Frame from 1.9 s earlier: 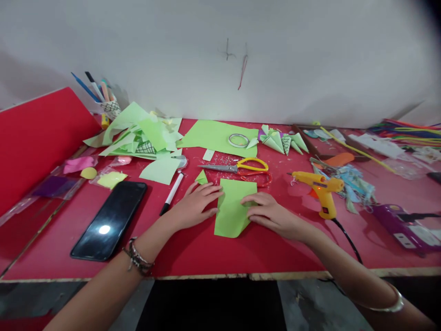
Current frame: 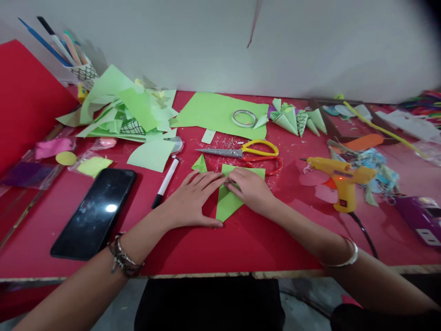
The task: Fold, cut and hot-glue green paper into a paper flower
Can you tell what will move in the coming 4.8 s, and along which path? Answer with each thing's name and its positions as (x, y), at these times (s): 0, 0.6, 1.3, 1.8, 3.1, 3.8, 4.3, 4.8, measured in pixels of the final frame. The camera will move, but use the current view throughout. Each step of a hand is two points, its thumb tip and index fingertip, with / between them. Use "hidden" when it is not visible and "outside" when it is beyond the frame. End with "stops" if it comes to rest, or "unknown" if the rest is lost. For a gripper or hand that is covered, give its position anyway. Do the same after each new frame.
green paper sheet: (231, 198) (233, 197) (233, 196) (233, 196) (232, 196) (235, 188) stops
left hand: (223, 226)/(228, 179) (210, 242)/(230, 220) (204, 246)/(227, 222) (196, 253)/(221, 232) (218, 226)/(226, 189) (215, 227)/(226, 189) (215, 228)/(227, 190) (221, 224)/(225, 184)
right hand: (225, 183)/(229, 186) (225, 183)/(230, 187) (225, 182)/(230, 186) (226, 181)/(230, 186) (226, 180)/(228, 180) (251, 216)/(238, 206) (271, 202)/(256, 191) (247, 200)/(245, 179)

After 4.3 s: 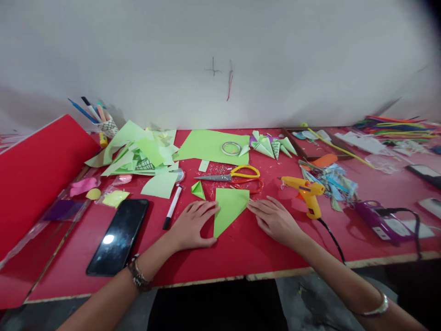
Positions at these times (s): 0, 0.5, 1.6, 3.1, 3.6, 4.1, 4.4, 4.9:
green paper sheet: (229, 206) (228, 207) (235, 237) (227, 215) (228, 213) (225, 215) (227, 215) (228, 214)
left hand: (216, 241)/(222, 209) (219, 237)/(220, 205) (213, 225)/(224, 214) (214, 223)/(212, 208) (209, 233)/(222, 227) (195, 235)/(211, 230) stops
right hand: (258, 216)/(246, 208) (239, 216)/(236, 199) (245, 227)/(232, 218) (234, 222)/(237, 221) (234, 221)/(237, 222) (221, 223)/(235, 196) (230, 225)/(240, 198) (256, 221)/(253, 202)

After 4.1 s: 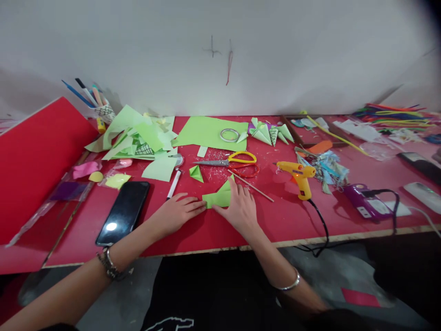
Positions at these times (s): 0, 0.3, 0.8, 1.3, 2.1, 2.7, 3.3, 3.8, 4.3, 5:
green paper sheet: (220, 196) (222, 196) (224, 195) (220, 196) (234, 210) (235, 210) (220, 205) (221, 206) (226, 206) (223, 208)
green paper strip: hidden hidden hidden hidden hidden hidden (243, 208) (251, 208) (261, 208) (201, 182)
left hand: (193, 214)/(208, 209) (191, 214)/(206, 209) (190, 213)/(207, 209) (191, 217)/(206, 211) (222, 215)/(222, 204) (225, 210)/(226, 194) (226, 212)/(231, 202) (225, 212)/(231, 201) (229, 209)/(233, 200) (195, 189)/(194, 194)
right hand: (217, 203)/(231, 179) (225, 205)/(236, 181) (249, 201)/(248, 185) (226, 203)/(222, 191) (238, 196)/(227, 201) (238, 195)/(233, 190) (243, 204)/(247, 185) (255, 207)/(254, 191) (264, 207)/(266, 192) (232, 217)/(236, 194)

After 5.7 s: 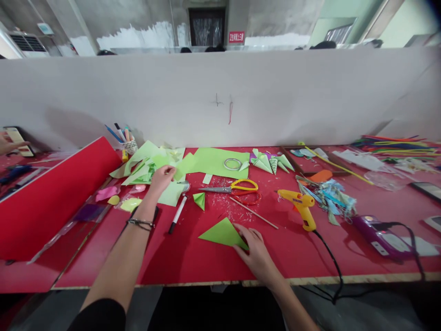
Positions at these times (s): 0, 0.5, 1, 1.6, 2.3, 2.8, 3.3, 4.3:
green paper sheet: (224, 234) (223, 232) (226, 249) (230, 244) (225, 234) stops
green paper strip: (184, 166) (163, 162) hidden hidden hidden hidden hidden hidden
left hand: (175, 170)/(176, 172) (166, 166)/(153, 151) (209, 262)/(224, 241) (220, 259)/(227, 250) (220, 241)/(213, 243) (217, 233)/(211, 237) (213, 241)/(205, 242) (208, 245)/(212, 236)
right hand: (237, 244)/(233, 227) (240, 242)/(234, 239) (248, 244)/(233, 241) (248, 262)/(232, 255) (234, 232)/(238, 237) (235, 228)/(237, 232) stops

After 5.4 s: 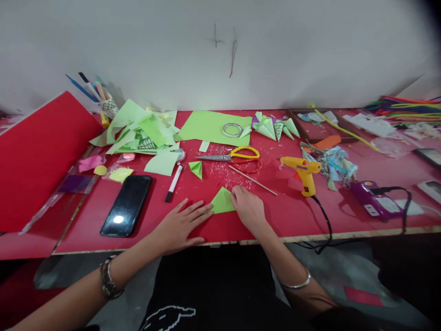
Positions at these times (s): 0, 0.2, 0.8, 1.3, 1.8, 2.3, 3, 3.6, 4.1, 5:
green paper sheet: (222, 201) (222, 202) (225, 200) (226, 200) (228, 201) (229, 201) (234, 204) (239, 200) (227, 205) (220, 201)
left hand: (205, 241)/(215, 213) (196, 241)/(206, 215) (216, 212)/(228, 199) (214, 213)/(225, 198) (214, 213)/(225, 197) (217, 216)/(225, 198) (230, 216)/(234, 193) (230, 198)/(229, 200) (213, 192)/(211, 198) (216, 199)/(209, 210)
right hand: (232, 195)/(235, 196) (232, 195)/(235, 196) (232, 194)/(234, 194) (229, 219)/(216, 213) (249, 217)/(235, 210) (264, 213)/(251, 208) (245, 204)/(237, 195) (241, 202)/(238, 196) (243, 195)/(249, 210) (231, 197)/(225, 193)

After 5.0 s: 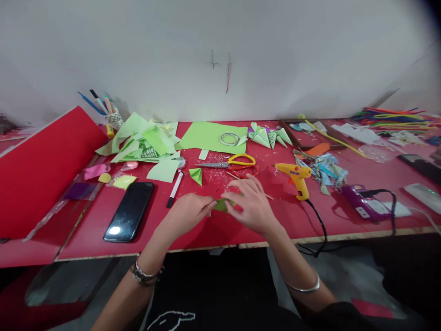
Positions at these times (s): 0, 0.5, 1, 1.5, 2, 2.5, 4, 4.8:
green paper sheet: (220, 205) (215, 208) (208, 207) (218, 209) (218, 205) (225, 200) (216, 178) (213, 165)
left hand: (215, 203)/(209, 215) (200, 201)/(197, 219) (193, 201)/(189, 221) (189, 199)/(189, 217) (218, 204)/(220, 196) (214, 206)/(218, 201) (214, 187)/(212, 192) (214, 175)/(213, 177)
right hand: (230, 201)/(224, 198) (246, 196)/(245, 203) (234, 198)/(231, 202) (229, 199)/(229, 206) (227, 198)/(219, 200) (230, 199)/(226, 200) (231, 186)/(233, 176) (219, 172)/(220, 176)

